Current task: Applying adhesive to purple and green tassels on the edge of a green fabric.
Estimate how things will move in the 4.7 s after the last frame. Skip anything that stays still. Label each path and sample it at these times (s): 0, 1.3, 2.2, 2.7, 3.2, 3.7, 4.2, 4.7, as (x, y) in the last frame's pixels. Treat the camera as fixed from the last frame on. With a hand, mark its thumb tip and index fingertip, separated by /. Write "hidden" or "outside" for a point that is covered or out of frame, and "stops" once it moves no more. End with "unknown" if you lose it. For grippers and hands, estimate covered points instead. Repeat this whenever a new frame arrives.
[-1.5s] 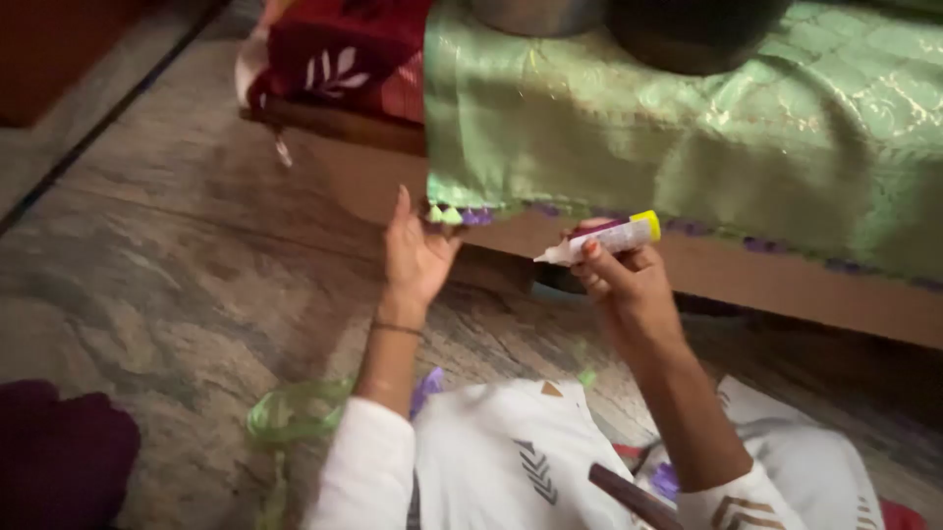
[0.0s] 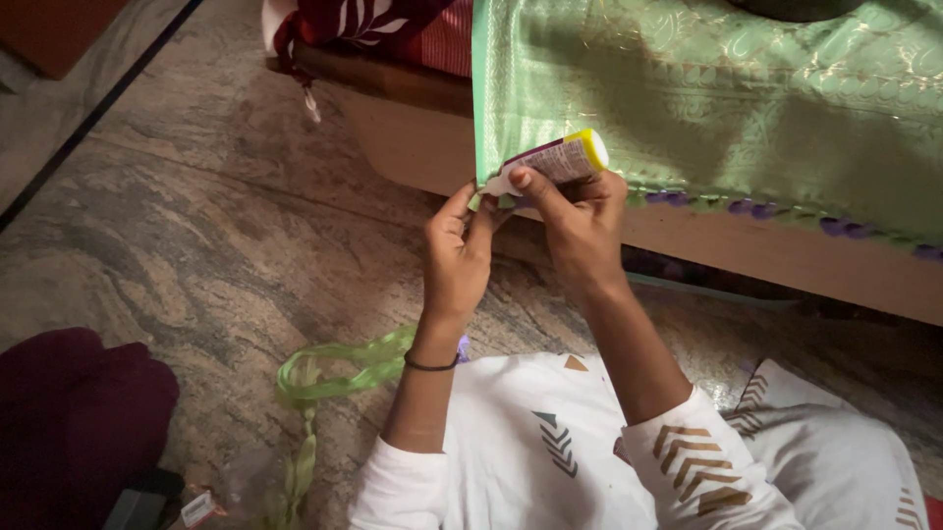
white glue bottle with yellow base: (550, 163) (559, 159) (558, 160) (556, 160) (587, 160) (580, 163) (585, 157) (556, 160)
right hand: (520, 175)/(516, 170) (526, 169)/(523, 164) (524, 168)/(521, 162) (526, 167)/(525, 163) (567, 159)/(559, 159) (556, 164)/(551, 161) (563, 158)/(557, 157) (527, 166)/(524, 162)

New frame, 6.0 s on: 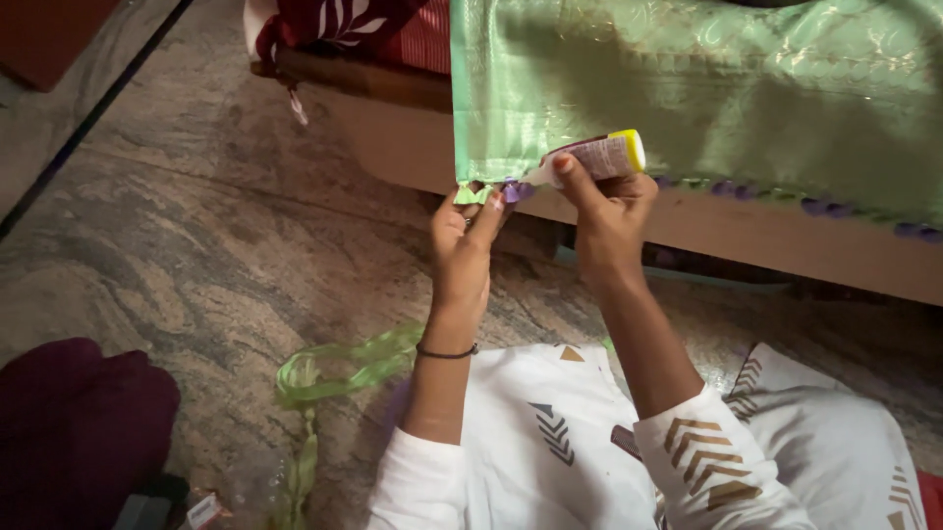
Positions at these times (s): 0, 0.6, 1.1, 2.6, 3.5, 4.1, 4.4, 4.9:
white glue bottle with yellow base: (589, 159) (569, 159) (560, 169) (726, 278) (555, 282) (612, 274) (636, 228) (595, 151)
green fabric with purple and green tassels: (690, 97) (682, 99) (677, 102) (680, 127) (603, 146) (668, 108) (703, 115) (713, 112)
left hand: (497, 195)/(499, 175) (489, 194)/(494, 183) (489, 192)/(497, 175) (508, 175)/(504, 155) (395, 219)/(452, 186) (454, 216)/(472, 182) (508, 240)/(500, 214) (514, 227)/(529, 215)
right hand: (566, 161)/(564, 158) (536, 166)/(536, 159) (522, 173)/(524, 166) (842, 246)/(723, 303) (553, 298)/(561, 296) (626, 278)/(606, 258) (617, 237)/(599, 208) (569, 177)/(557, 153)

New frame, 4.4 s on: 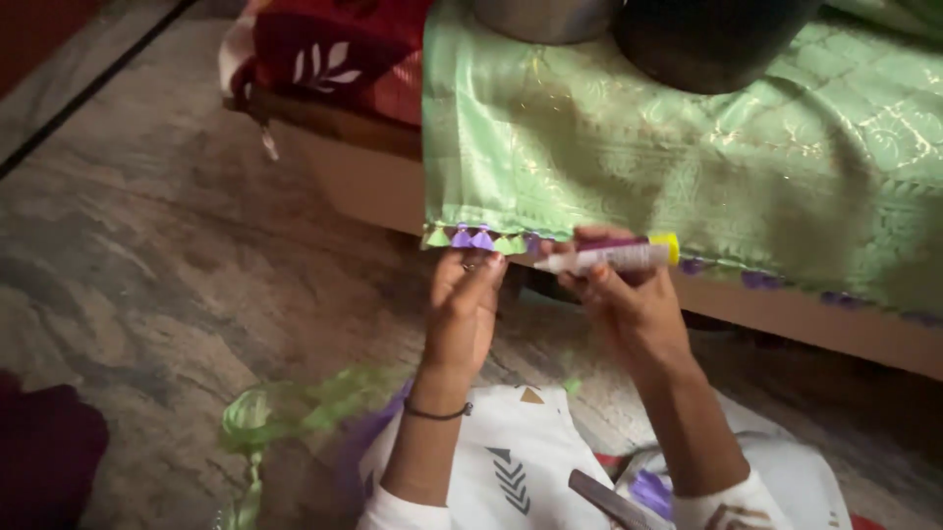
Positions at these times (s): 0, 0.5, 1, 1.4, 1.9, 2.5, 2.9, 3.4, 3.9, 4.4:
white glue bottle with yellow base: (614, 256) (581, 183) (565, 198) (570, 192) (582, 195) (575, 202) (595, 213) (607, 216) (649, 210) (646, 210)
left hand: (494, 260)/(489, 234) (501, 248)/(515, 238) (493, 250)/(513, 238) (497, 246)/(514, 245) (488, 244)/(507, 251) (489, 241)/(509, 237) (482, 245)/(496, 240) (478, 240)/(487, 231) (490, 252)/(508, 239) (507, 245)/(522, 240)
right hand: (598, 263)/(581, 235) (557, 204)/(546, 182) (536, 217)/(529, 192) (533, 214)/(529, 192) (547, 213)/(545, 198) (539, 219)/(539, 205) (561, 229)/(562, 209) (564, 232)/(570, 211) (623, 214)/(619, 205) (618, 216)/(619, 204)

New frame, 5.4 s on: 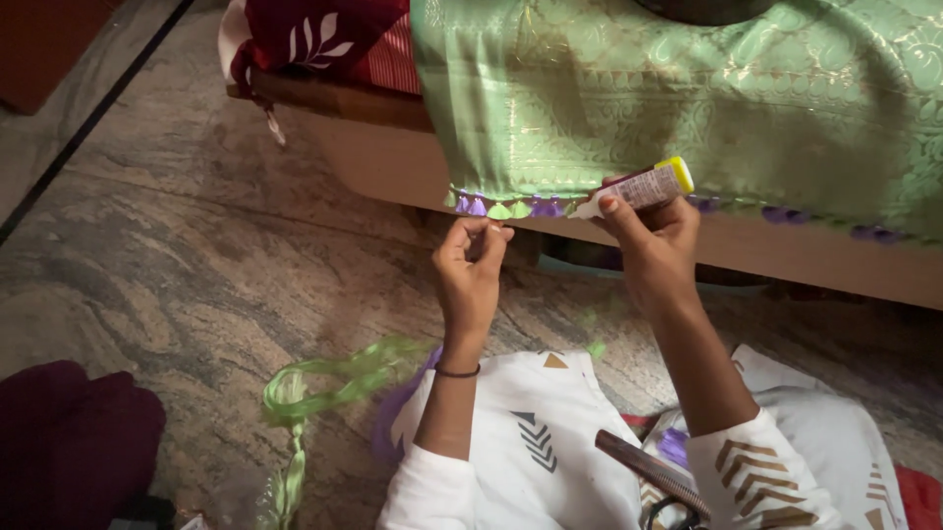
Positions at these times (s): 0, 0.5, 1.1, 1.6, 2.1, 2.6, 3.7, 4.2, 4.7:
white glue bottle with yellow base: (638, 190) (647, 197) (612, 269) (780, 483) (793, 491) stops
black scissors: (669, 517) (669, 517) (669, 517) (669, 517) outside (666, 453) (627, 262) (688, 464) outside
green fabric with purple and green tassels: (675, 109) (677, 111) (670, 110) (676, 116) (670, 122) (660, 113) (660, 118) (678, 114) (697, 138)
left hand: (496, 226)/(499, 227) (508, 247)/(502, 241) (494, 212)/(492, 194) (449, 171)/(482, 148) (471, 175)/(476, 165) (468, 172)/(466, 164) (477, 177)/(476, 172) (468, 164)/(474, 157) (451, 156)/(482, 129)
right hand: (610, 197)/(609, 185) (620, 205)/(619, 194) (595, 296)/(592, 282) (798, 520)/(829, 510) (686, 511)/(679, 497) (673, 441)/(664, 430) (674, 294)/(654, 264) (702, 509)/(693, 480) outside

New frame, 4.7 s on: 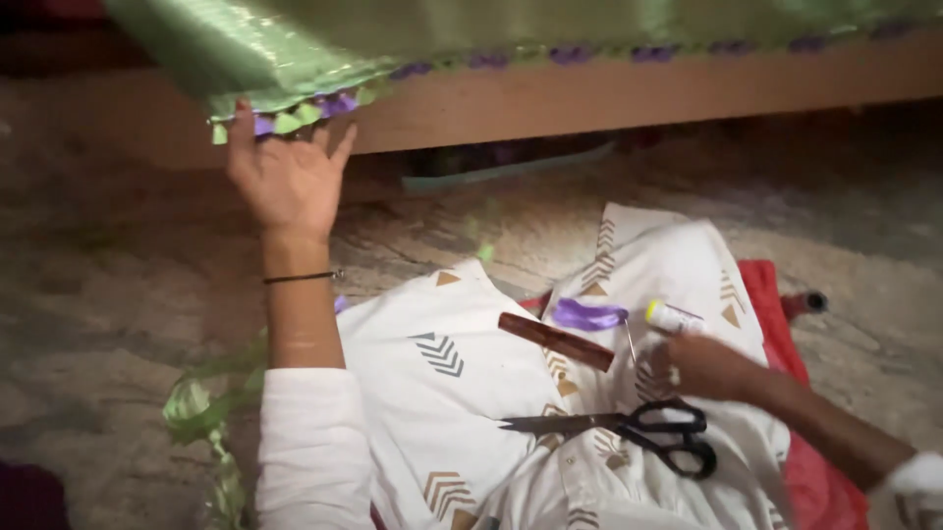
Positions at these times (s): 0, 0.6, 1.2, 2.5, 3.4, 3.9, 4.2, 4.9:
white glue bottle with yellow base: (676, 318) (544, 189) (335, 77) (346, 78) (379, 75) (389, 83) (432, 56) (425, 63)
green fabric with purple and green tassels: (516, 26) outside outside outside outside outside outside outside
left hand: (244, 116)/(281, 75) (267, 178)/(298, 129) (326, 178)/(332, 161) (328, 160)/(331, 139) (327, 153)/(331, 137) (327, 149)/(331, 129) (288, 150)/(327, 102) (320, 147)/(360, 113)
right hand: (664, 394)/(669, 382) (535, 223)/(537, 202) (352, 123)/(342, 97) (362, 116)/(361, 97) (387, 112)/(392, 98) (388, 119)/(390, 103) (435, 89)/(437, 74) (423, 107)/(424, 93)

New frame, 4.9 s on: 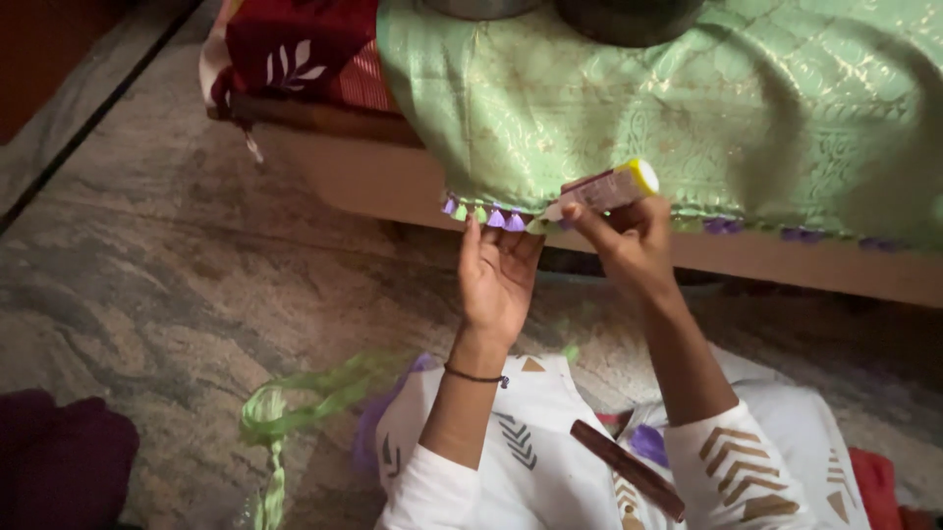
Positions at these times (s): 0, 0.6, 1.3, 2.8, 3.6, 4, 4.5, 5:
white glue bottle with yellow base: (606, 190) (623, 197) (636, 205) (640, 206) (667, 207) (677, 206) (693, 209) (755, 215)
green fabric with purple and green tassels: (656, 124) (652, 131) (660, 130) (658, 133) (666, 135) (668, 135) (667, 137) (686, 136)
left hand: (468, 218)/(509, 198) (468, 222)/(503, 196) (468, 223)/(502, 198) (526, 227)/(563, 214) (535, 228)/(575, 210) (532, 230)/(571, 209) (538, 231)/(573, 206) (554, 221)/(580, 199)
right hand: (571, 211)/(574, 198) (586, 215)/(589, 199) (599, 221)/(601, 207) (606, 221)/(607, 205) (627, 219)/(630, 209) (637, 217)/(641, 209) (654, 219)/(657, 216) (710, 216)/(711, 210)

